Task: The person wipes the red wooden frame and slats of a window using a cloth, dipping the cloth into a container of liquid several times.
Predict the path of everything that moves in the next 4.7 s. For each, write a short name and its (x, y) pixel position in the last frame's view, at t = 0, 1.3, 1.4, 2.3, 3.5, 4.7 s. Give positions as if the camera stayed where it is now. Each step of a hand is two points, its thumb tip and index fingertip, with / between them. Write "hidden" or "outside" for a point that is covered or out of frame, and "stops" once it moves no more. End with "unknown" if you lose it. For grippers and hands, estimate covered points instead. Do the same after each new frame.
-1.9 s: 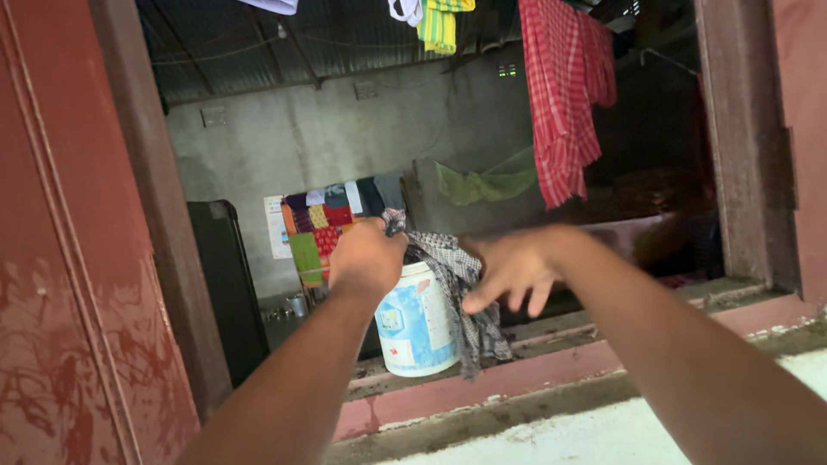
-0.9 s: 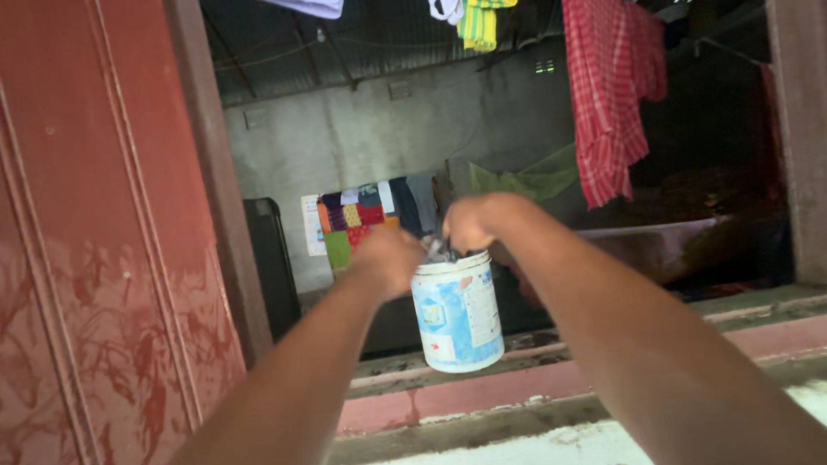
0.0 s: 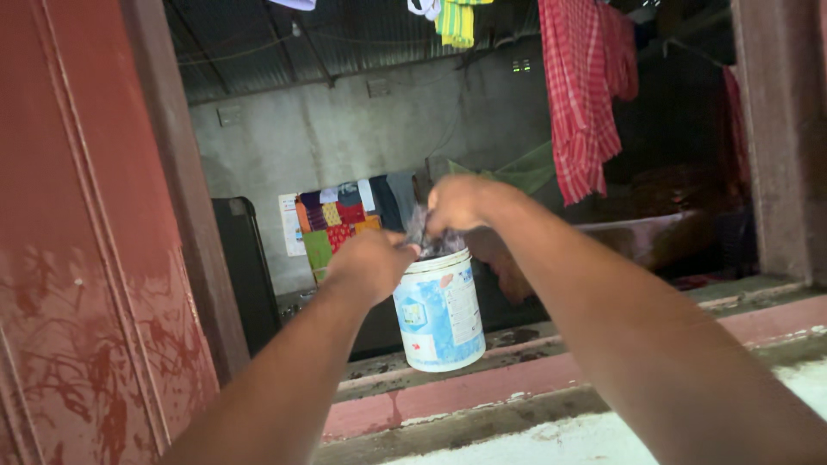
dark checkered cloth: (433, 235) (399, 216) (399, 217) (402, 224) (414, 202) (408, 197)
left hand: (414, 247)/(410, 248) (377, 206)/(382, 183) (373, 202)/(382, 175) (382, 186)/(399, 213) (407, 183)/(402, 187) (394, 182)/(402, 167)
right hand: (434, 237)/(441, 225) (411, 215)/(413, 206) (406, 219)/(410, 206) (419, 217)/(404, 194) (416, 211)/(405, 184) (403, 224)/(398, 170)

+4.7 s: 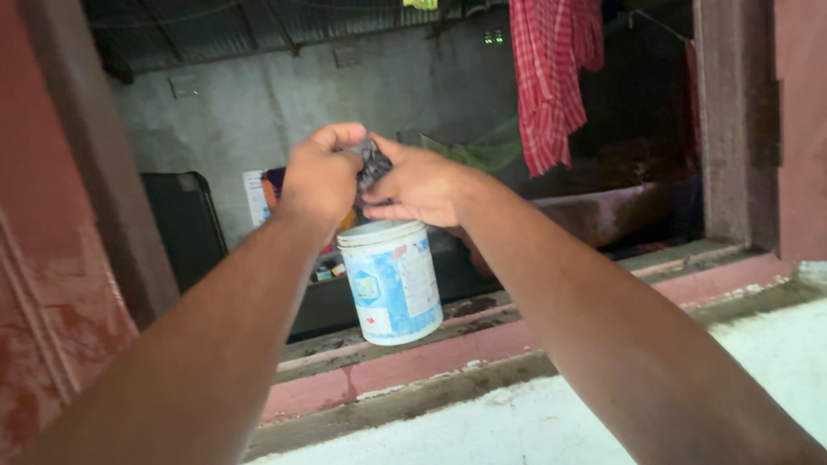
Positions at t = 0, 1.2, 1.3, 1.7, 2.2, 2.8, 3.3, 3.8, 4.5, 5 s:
dark checkered cloth: (372, 168) (373, 189) (374, 191) (374, 184) (381, 161) (418, 272) (457, 229) (457, 248) (457, 276) hidden
left hand: (357, 152)/(366, 137) (369, 176)/(373, 168) (369, 176)/(369, 166) (370, 176)/(369, 161) (375, 159)/(369, 151) (406, 260)/(418, 250) (459, 232)/(470, 244) (445, 264)/(465, 273) (444, 271)/(449, 283) (470, 224)/(480, 239)
right hand: (366, 196)/(363, 141) (371, 200)/(364, 197) (373, 199)/(364, 195) (372, 196)/(364, 192) (376, 181)/(376, 170) (390, 290)/(435, 269) (421, 252)/(488, 221) (421, 283)/(490, 267) (442, 292)/(456, 293) (474, 268)/(507, 253)

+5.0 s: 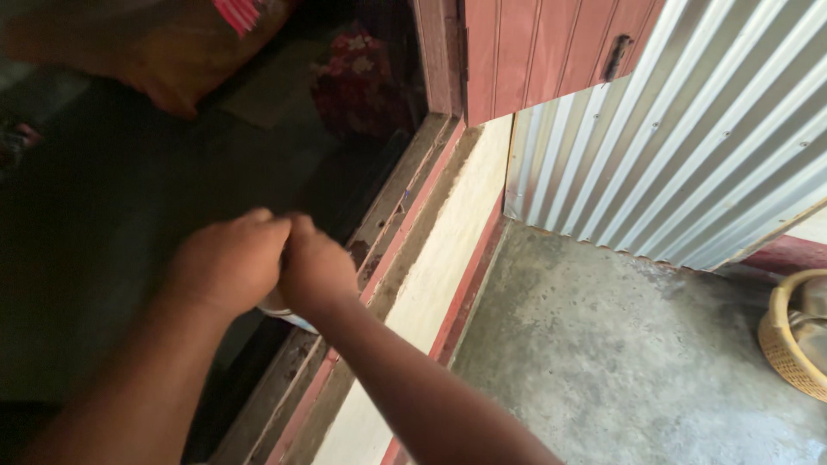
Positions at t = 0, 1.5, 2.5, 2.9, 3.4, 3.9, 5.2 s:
left hand: (272, 240)/(278, 236) outside outside outside outside outside outside
right hand: (286, 253)/(292, 223) outside/(16, 426) outside unknown

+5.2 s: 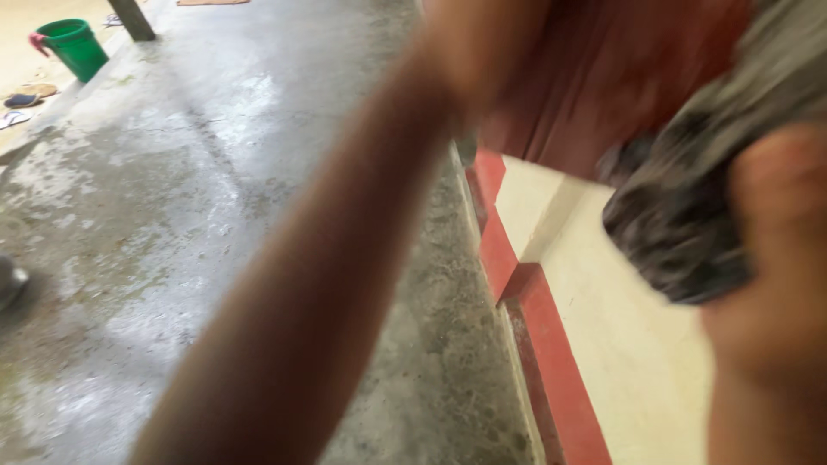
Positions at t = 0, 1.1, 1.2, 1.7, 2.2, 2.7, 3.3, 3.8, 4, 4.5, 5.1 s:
dark checkered cloth: (698, 194) outside outside outside outside outside outside (514, 14) outside (535, 20) outside
red slatted wooden window shutter: (607, 78) outside outside outside outside outside outside outside outside outside outside
left hand: outside (496, 42)/(519, 90) (500, 37)/(519, 86) (508, 37)/(526, 99) (507, 37)/(525, 96) (508, 33)/(526, 92) (511, 31)/(527, 88) (498, 44)/(531, 78) (496, 46)/(525, 77) (487, 51)/(529, 80) (493, 49)/(526, 92)
right hand: (656, 224)/(739, 148) outside outside outside (609, 16)/outside (592, 24)/outside outside (543, 46)/(524, 6) outside (556, 75)/(549, 35) (689, 26)/outside

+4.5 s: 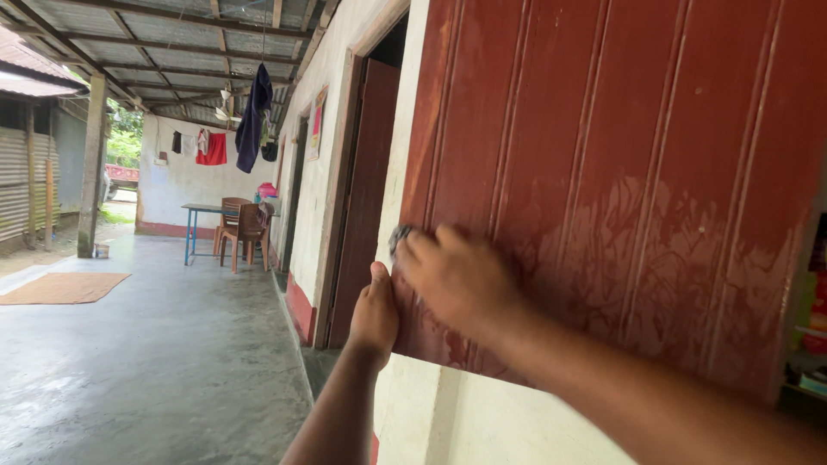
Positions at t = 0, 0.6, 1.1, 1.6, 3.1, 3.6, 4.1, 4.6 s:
dark checkered cloth: (402, 243) (449, 227) (475, 176) (397, 275) (406, 307) (440, 308) (472, 304) (511, 283)
red slatted wooden window shutter: (601, 194) (597, 195) (594, 197) (592, 206) (588, 252) (579, 244) (575, 221) (577, 208)
left hand: (375, 265)/(406, 286) (379, 263)/(405, 292) (371, 266)/(394, 287) (372, 269)/(406, 287) (375, 331)/(384, 340) (402, 328)/(389, 313) (454, 345)/(455, 322) (469, 340)/(476, 313)
right hand: (419, 270)/(411, 250) (476, 244)/(462, 216) (485, 197)/(477, 171) (416, 293)/(408, 274) (429, 328)/(411, 305) (465, 328)/(445, 304) (500, 328)/(479, 299) (542, 297)/(520, 272)

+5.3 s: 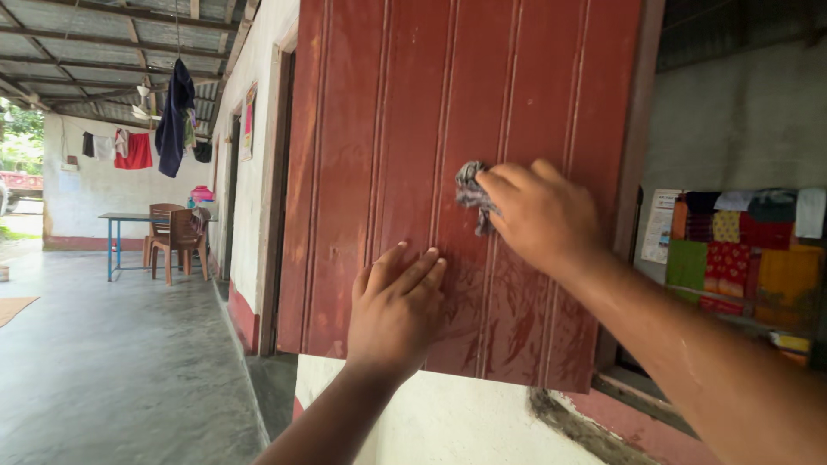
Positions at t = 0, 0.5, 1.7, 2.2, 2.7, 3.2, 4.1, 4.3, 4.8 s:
dark checkered cloth: (474, 190) (460, 184) (324, 342) (372, 325) (396, 318) (434, 326) (461, 273) (446, 290) (491, 239)
red slatted wooden window shutter: (452, 187) (454, 185) (471, 225) (464, 227) (462, 222) (454, 221) (446, 191) (439, 184) (441, 170)
left hand: (435, 294)/(440, 261) (431, 277)/(435, 244) (283, 336)/(293, 339) (334, 349)/(348, 347) (349, 352)/(369, 348) (396, 353)/(412, 365) (447, 352)/(437, 323) (447, 345)/(449, 315) (483, 288)/(486, 257)
right hand: (494, 215)/(477, 182) (475, 202)/(463, 175) (336, 360)/(328, 340) (393, 346)/(383, 323) (414, 345)/(406, 312) (455, 355)/(446, 313) (476, 304)/(470, 264) (469, 311)/(456, 276) (509, 273)/(500, 232)

